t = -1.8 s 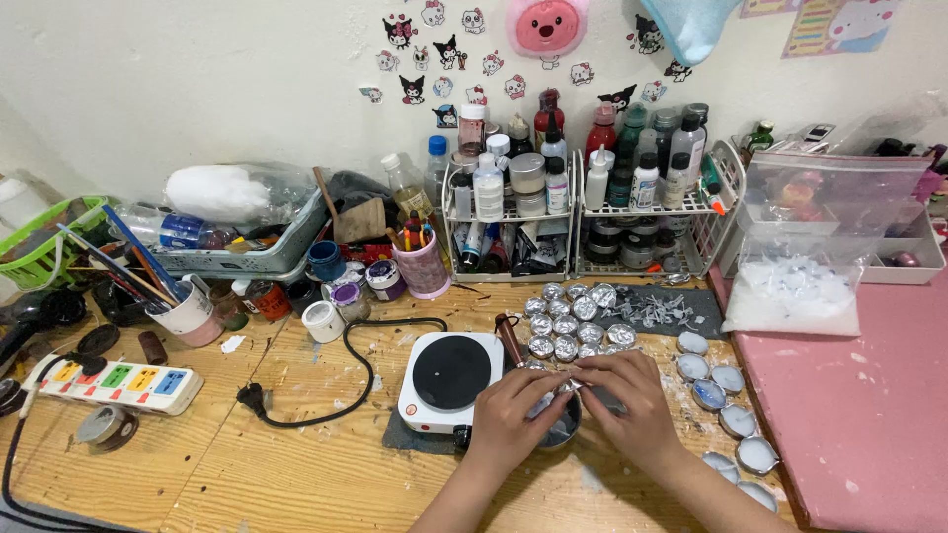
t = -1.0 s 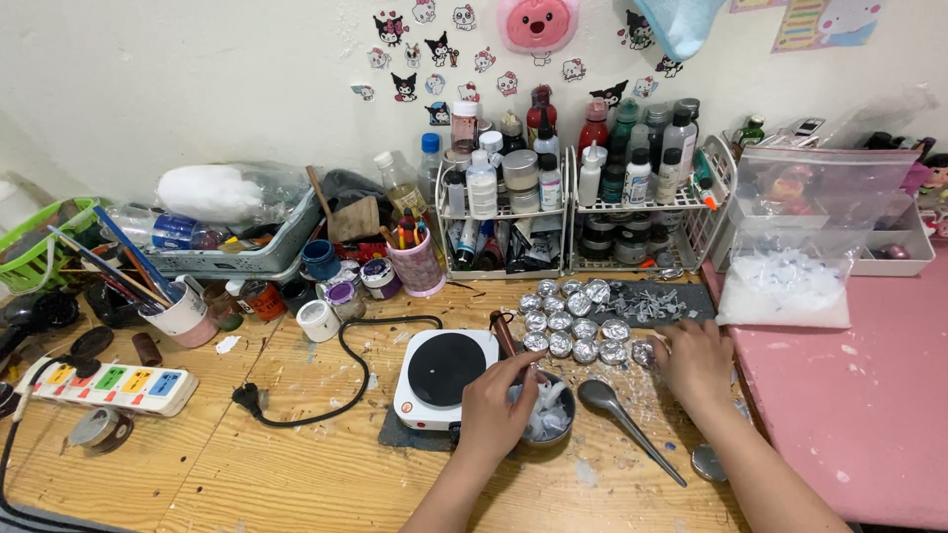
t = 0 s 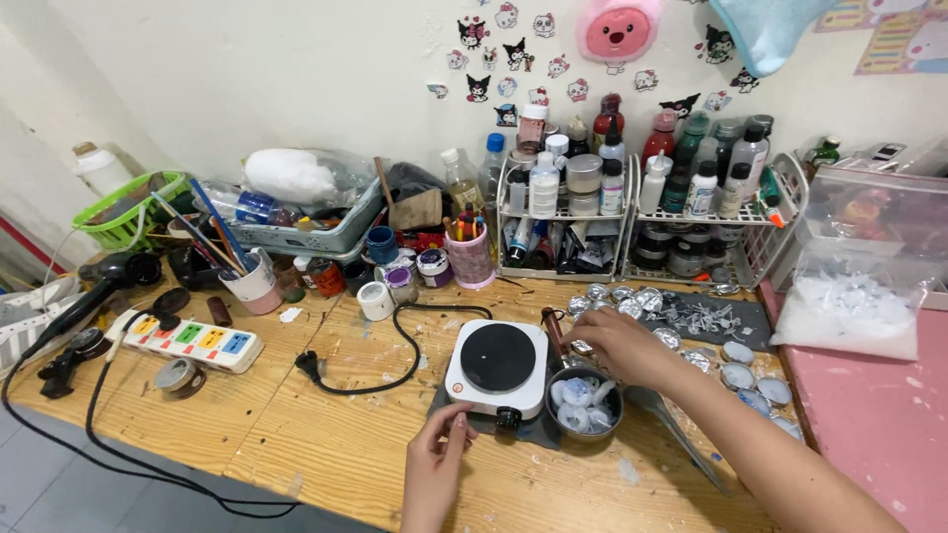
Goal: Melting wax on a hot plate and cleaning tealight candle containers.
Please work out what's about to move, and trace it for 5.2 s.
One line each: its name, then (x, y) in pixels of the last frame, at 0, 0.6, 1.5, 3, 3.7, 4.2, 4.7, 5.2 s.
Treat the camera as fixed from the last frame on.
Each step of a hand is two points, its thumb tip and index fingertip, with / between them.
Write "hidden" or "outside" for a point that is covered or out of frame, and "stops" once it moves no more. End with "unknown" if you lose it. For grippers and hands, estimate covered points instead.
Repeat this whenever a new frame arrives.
small saucepan with wooden handle: (582, 403) (582, 403) (582, 403) (582, 403) (582, 403) (624, 406) (612, 417) (613, 427)
black power plug with cord: (308, 363) (308, 363) (255, 323) hidden (263, 344) stops
empty foil tealight cup: (579, 305) (579, 305) (579, 305) (579, 305) (579, 305) (580, 302) (489, 297) (489, 297)
left hand: (463, 418)/(471, 409) (354, 398)/(342, 381) (262, 375)/(235, 358) (272, 383)/(238, 361) (318, 388)/(311, 374) (539, 438)/(533, 440) (550, 424)/(533, 442) (555, 431)/(535, 444)
right hand: (593, 347)/(565, 340) (389, 419)/(387, 400) (267, 327)/(276, 317) (244, 337)/(236, 325) (589, 314)/(579, 283) (625, 332)/(581, 328) (635, 351)/(614, 344) (686, 415)/(674, 389)

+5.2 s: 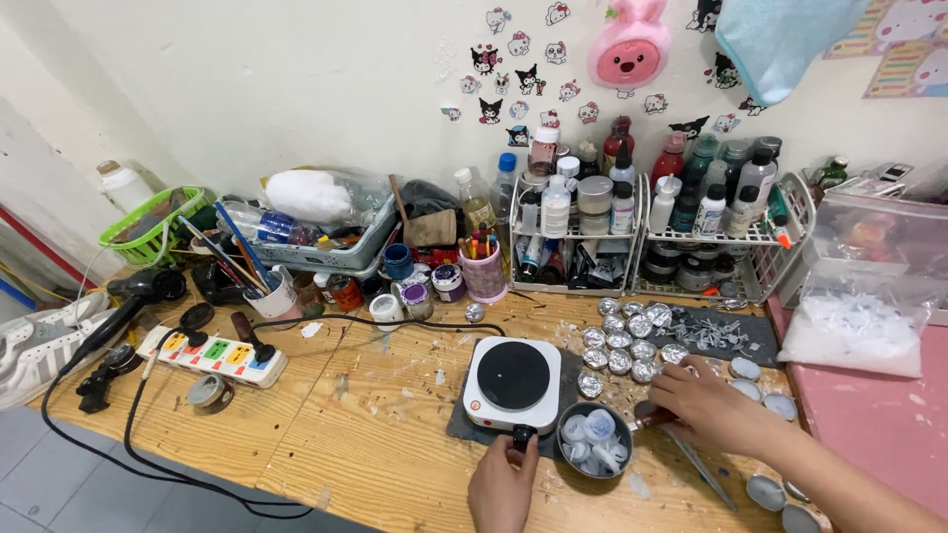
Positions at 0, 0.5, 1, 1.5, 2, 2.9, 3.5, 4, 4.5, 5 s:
small saucepan with wooden handle: (595, 440) (590, 440) (591, 442) (588, 444) (589, 441) (537, 360) (515, 359) stops
left hand: (537, 444)/(518, 455) (534, 446)/(510, 443) (535, 448)/(511, 442) (534, 449)/(510, 442) (534, 446)/(509, 441) (532, 443)/(511, 445) (504, 444)/(501, 451) (532, 453)/(503, 431) (569, 451)/(537, 409) (488, 436)/(483, 419)
right hand: (664, 432)/(653, 406) (667, 466)/(667, 447) (692, 471)/(689, 448) (722, 443)/(702, 430) (673, 457)/(667, 435) (596, 397)/(602, 421) (535, 420)/(534, 432) (534, 512)/(536, 444) (582, 473)/(576, 440) (602, 442)/(596, 429)

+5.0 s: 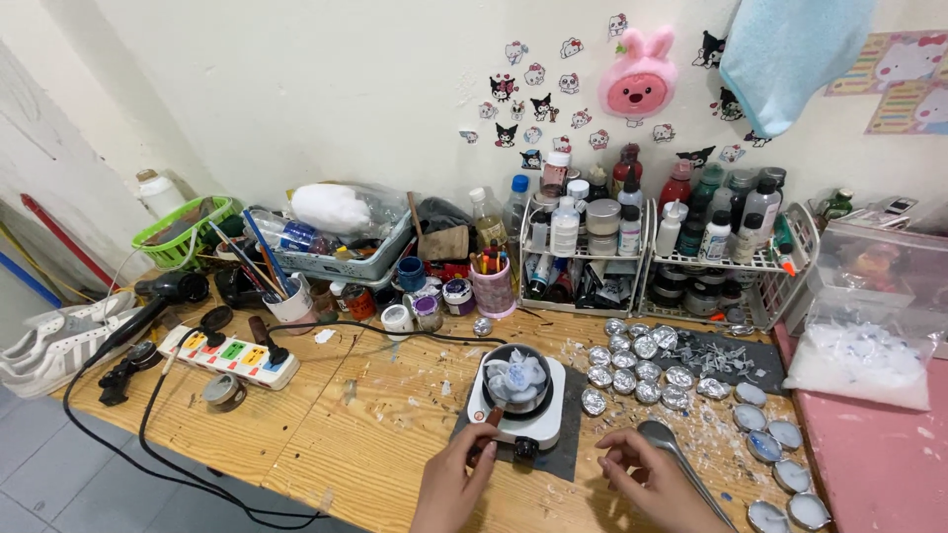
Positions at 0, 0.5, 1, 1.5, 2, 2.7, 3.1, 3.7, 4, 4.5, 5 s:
metal spoon: (678, 460) (678, 460) (680, 467) (698, 437) (547, 355) (521, 348) (511, 348) (519, 363) (524, 371) (533, 356) (540, 357)
left hand: (496, 449)/(491, 433) (453, 418)/(452, 405) (454, 391)/(447, 386) (455, 379)/(447, 377) stops
right hand: (607, 463)/(601, 450) (689, 467)/(700, 451) (711, 517)/(726, 503) (731, 443)/(726, 428) (574, 378)/(572, 364) (535, 357)/(532, 346) (533, 374)/(522, 361) (548, 379)/(536, 364) (549, 388)/(543, 377) (564, 370)/(559, 361) (570, 373)/(565, 361)

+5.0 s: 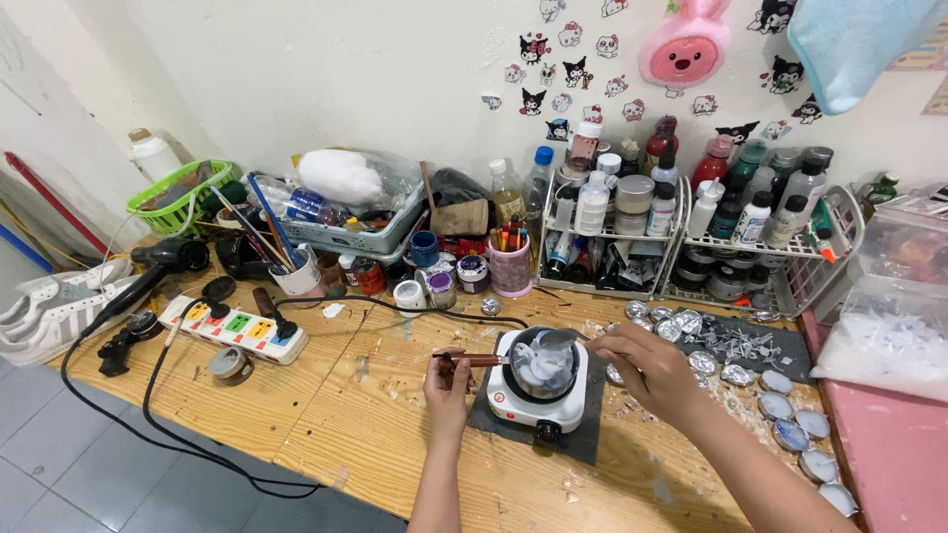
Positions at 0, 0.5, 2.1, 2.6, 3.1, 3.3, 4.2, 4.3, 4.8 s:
metal spoon: (578, 341) (613, 330) (629, 448) (629, 448) (630, 449) (617, 437) (729, 407) (741, 407) (772, 436)
tealight with blue wax: (789, 435) (789, 435) (789, 435) (799, 439) (789, 432) (752, 419) (662, 404) stops
left hand: (464, 360)/(461, 354) (462, 363)/(457, 352) (761, 451)/(746, 434) (812, 464)/(788, 425) (803, 461)/(796, 413) (768, 448)/(761, 402) (683, 422)/(665, 379) (684, 421)/(669, 380) (684, 427)/(673, 383)
right hand: (600, 356)/(595, 344) (657, 342)/(642, 335) outside/(661, 518) unknown

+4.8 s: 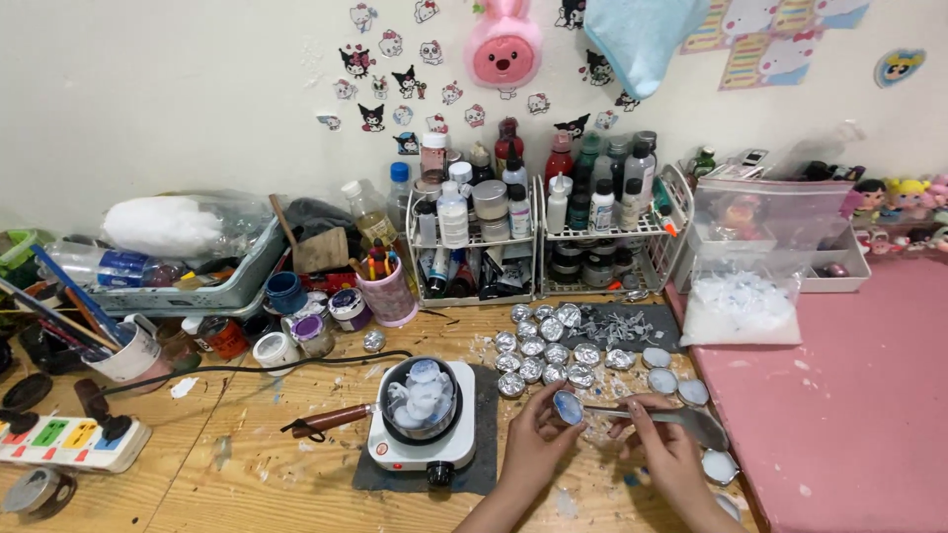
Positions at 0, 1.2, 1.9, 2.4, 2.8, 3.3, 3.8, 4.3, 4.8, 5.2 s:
metal spoon: (662, 417) (624, 435) (625, 443) (633, 449) (632, 453) (620, 457) (630, 447) (617, 450) (614, 461) (610, 456)
left hand: (582, 428)/(566, 384) (560, 407)/(566, 384) (559, 406)/(568, 387) (541, 391)/(566, 384) (548, 398)/(564, 385) (552, 402)/(568, 388) (546, 406)/(564, 401) (540, 402)/(554, 385) stops
right hand: (633, 414)/(622, 409) (611, 430)/(602, 414) (609, 435)/(600, 416) (614, 438)/(602, 421) (610, 443)/(600, 417) (605, 447)/(594, 420) (612, 438)/(600, 429) (603, 444)/(594, 429) (600, 456)/(590, 431) (595, 450)/(588, 426)

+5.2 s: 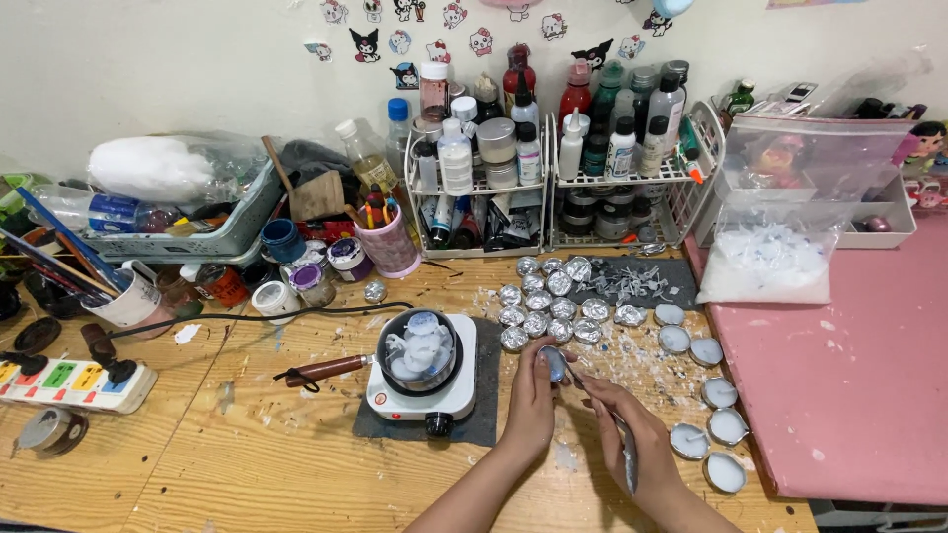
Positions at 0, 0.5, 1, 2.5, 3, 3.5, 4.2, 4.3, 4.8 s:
metal spoon: (613, 416) (623, 413) (637, 411) (640, 403) (644, 397) (635, 403) (634, 408) (628, 408) (626, 414)
left hand: (543, 356)/(557, 341) (545, 361)/(563, 358) (543, 360)/(576, 361) (549, 358)/(575, 355) (545, 359)/(569, 359) (572, 371)/(568, 345) (547, 360)/(568, 346) (551, 363)/(570, 346) (539, 356)/(567, 347)
right hand: (598, 409)/(591, 386) (606, 407)/(596, 392) (614, 399)/(600, 391) (617, 394)/(608, 390) (623, 387)/(611, 387) (620, 393)/(608, 384) (618, 399)/(609, 381) (615, 405)/(606, 383) (610, 407)/(600, 383)

